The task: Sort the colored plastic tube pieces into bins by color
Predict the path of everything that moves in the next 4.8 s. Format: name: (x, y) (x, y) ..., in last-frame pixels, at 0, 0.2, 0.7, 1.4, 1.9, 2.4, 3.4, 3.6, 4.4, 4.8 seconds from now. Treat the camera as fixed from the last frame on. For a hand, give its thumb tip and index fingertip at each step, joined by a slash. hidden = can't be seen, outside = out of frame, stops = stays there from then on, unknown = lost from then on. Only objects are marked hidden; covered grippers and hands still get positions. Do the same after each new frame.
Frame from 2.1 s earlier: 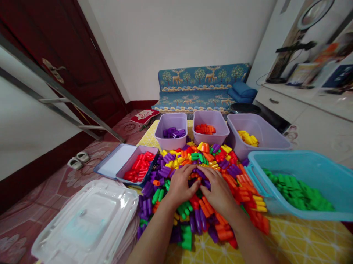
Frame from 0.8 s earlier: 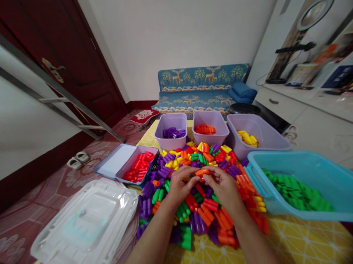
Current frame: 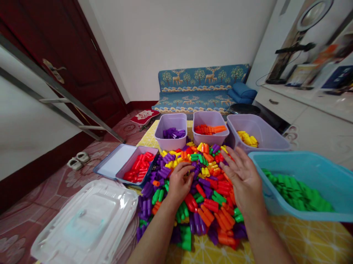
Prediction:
orange tube piece: (208, 157) (208, 157) (208, 158) (221, 142) hidden hidden hidden hidden hidden hidden
left hand: (193, 173)/(196, 169) (193, 174)/(197, 169) (194, 173)/(197, 169) (194, 173)/(198, 169) (195, 174)/(198, 170) (194, 174)/(198, 170) (199, 180)/(197, 167) stops
right hand: (225, 165)/(232, 149) (212, 171)/(211, 161) (210, 171)/(208, 165) (226, 167)/(229, 154) (200, 179)/(198, 168) (221, 167)/(222, 156) (210, 178)/(209, 166) (210, 181)/(203, 167) (201, 181)/(197, 164) (199, 182)/(196, 164)

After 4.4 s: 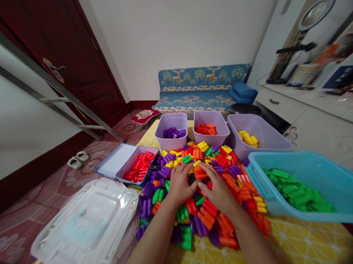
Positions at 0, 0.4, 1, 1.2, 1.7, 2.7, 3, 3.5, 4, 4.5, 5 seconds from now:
orange tube piece: (200, 173) (197, 173) (207, 170) (206, 168) hidden hidden hidden hidden hidden hidden hidden
yellow tube piece: hidden (192, 168) (192, 167) (192, 167) (202, 176) hidden hidden hidden hidden hidden hidden
red tube piece: hidden hidden hidden hidden hidden hidden hidden (203, 171) (201, 175) (154, 155) hidden
left hand: (198, 180)/(196, 164) (199, 178)/(195, 163) (195, 172)/(191, 164) (192, 171)/(190, 162) (197, 175)/(200, 169) (193, 174)/(192, 162) (194, 175)/(192, 162) (195, 175)/(193, 163) (201, 177)/(199, 166) (155, 158)/(149, 151) (187, 169)/(187, 166)
right hand: (202, 181)/(198, 164) (200, 182)/(197, 164) (208, 171)/(208, 168) (209, 171)/(209, 164) (203, 180)/(202, 175) (216, 171)/(223, 155) (215, 174)/(215, 160) (208, 179)/(203, 170) (205, 176)/(201, 173) (206, 174)/(203, 169) (209, 174)/(205, 171)

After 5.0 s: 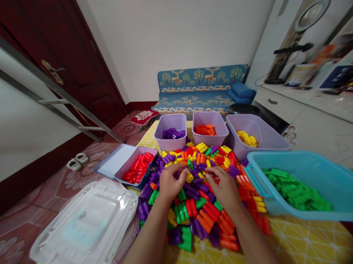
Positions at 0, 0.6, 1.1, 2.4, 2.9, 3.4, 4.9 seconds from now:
yellow tube piece: hidden (191, 172) (191, 169) (189, 167) (186, 167) (198, 174) hidden
yellow tube piece: hidden (202, 148) (200, 149) hidden (197, 171) (208, 176) hidden
left hand: (187, 170)/(186, 166) (197, 175)/(197, 162) (194, 170)/(192, 165) (190, 168)/(188, 164) (185, 168)/(185, 161) (195, 175)/(196, 166) (192, 184)/(198, 173)
right hand: (208, 174)/(204, 171) (204, 179)/(200, 165) (207, 155)/(198, 147) (198, 182)/(196, 175) (198, 174)/(195, 172) (202, 175)/(198, 172) (206, 179)/(199, 171)

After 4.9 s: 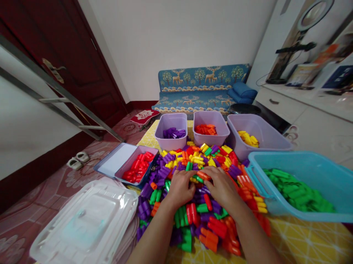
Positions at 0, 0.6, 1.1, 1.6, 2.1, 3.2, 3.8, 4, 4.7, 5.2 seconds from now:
orange tube piece: (203, 175) (200, 171) (197, 170) (200, 170) (197, 171) (219, 135) hidden hidden hidden hidden
yellow tube piece: (193, 180) (188, 168) (188, 173) (189, 172) (189, 168) (189, 168) (188, 173) hidden hidden hidden
left hand: (193, 184)/(199, 172) (190, 168)/(190, 161) (199, 175)/(197, 168) (189, 167)/(192, 161) (172, 160)/(188, 155) (182, 164)/(189, 158) (191, 174)/(188, 158) (196, 177)/(189, 159) (204, 184)/(200, 170) (193, 171)/(196, 170)
right hand: (207, 179)/(200, 171) (204, 171)/(202, 172) (201, 173)/(198, 169) (202, 171)/(201, 168) (201, 173)/(198, 168) (229, 162)/(233, 151) (217, 170)/(217, 159) (212, 174)/(212, 160) (208, 182)/(199, 173) (205, 178)/(197, 170)

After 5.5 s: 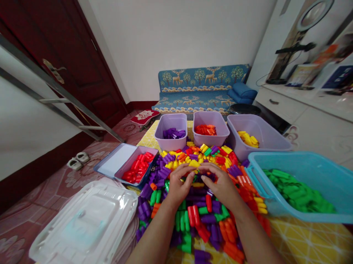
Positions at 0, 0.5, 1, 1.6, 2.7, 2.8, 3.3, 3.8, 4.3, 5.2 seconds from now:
yellow tube piece: (195, 166) (201, 171) (203, 169) (258, 137) hidden hidden hidden hidden hidden hidden
purple tube piece: hidden hidden hidden hidden (203, 174) (202, 174) (206, 172) (205, 172) (209, 172) (206, 167)
purple tube piece: hidden hidden hidden hidden hidden hidden hidden (191, 174) (189, 168) (181, 168)
left hand: (194, 173)/(196, 170) (197, 176)/(196, 169) (206, 188)/(204, 178) (201, 183)/(204, 177) (191, 175)/(196, 164) (192, 174)/(195, 164) (181, 170)/(178, 160) (198, 178)/(196, 166) (196, 173)/(192, 161) (187, 168)/(186, 158)
right hand: (204, 176)/(199, 170) (204, 173)/(203, 169) (206, 171)/(207, 168) (236, 158)/(235, 149) (205, 179)/(198, 167) (205, 178)/(197, 167) (207, 173)/(203, 164) (205, 178)/(201, 163) (205, 175)/(202, 161) (209, 167)/(208, 162)

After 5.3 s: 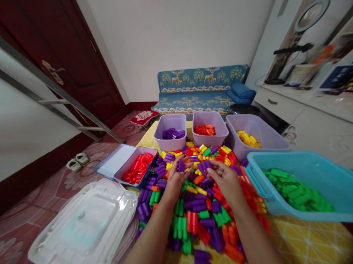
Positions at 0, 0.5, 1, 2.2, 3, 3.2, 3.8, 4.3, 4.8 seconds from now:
purple tube piece: (181, 167) (180, 155) hidden hidden hidden hidden hidden hidden hidden
red tube piece: hidden hidden hidden (194, 170) (205, 167) (208, 166) (201, 180) (199, 173) (186, 177)
orange tube piece: hidden hidden hidden hidden (187, 164) (191, 161) (193, 179) (193, 170) (191, 166)
left hand: (184, 169)/(184, 157) (184, 160)/(185, 160) (191, 153)/(191, 141) (193, 171)/(190, 164) (188, 164)/(191, 159) (189, 160)/(190, 157) (202, 166)/(202, 160) (179, 155)/(199, 151) (172, 158)/(188, 147)
right hand: (207, 168)/(207, 162) (206, 170)/(204, 166) (206, 170)/(204, 166) (199, 173)/(200, 166) (207, 167)/(207, 166) (207, 168)/(209, 165) (202, 174)/(203, 174) (202, 170)/(205, 168) (192, 179)/(191, 177)

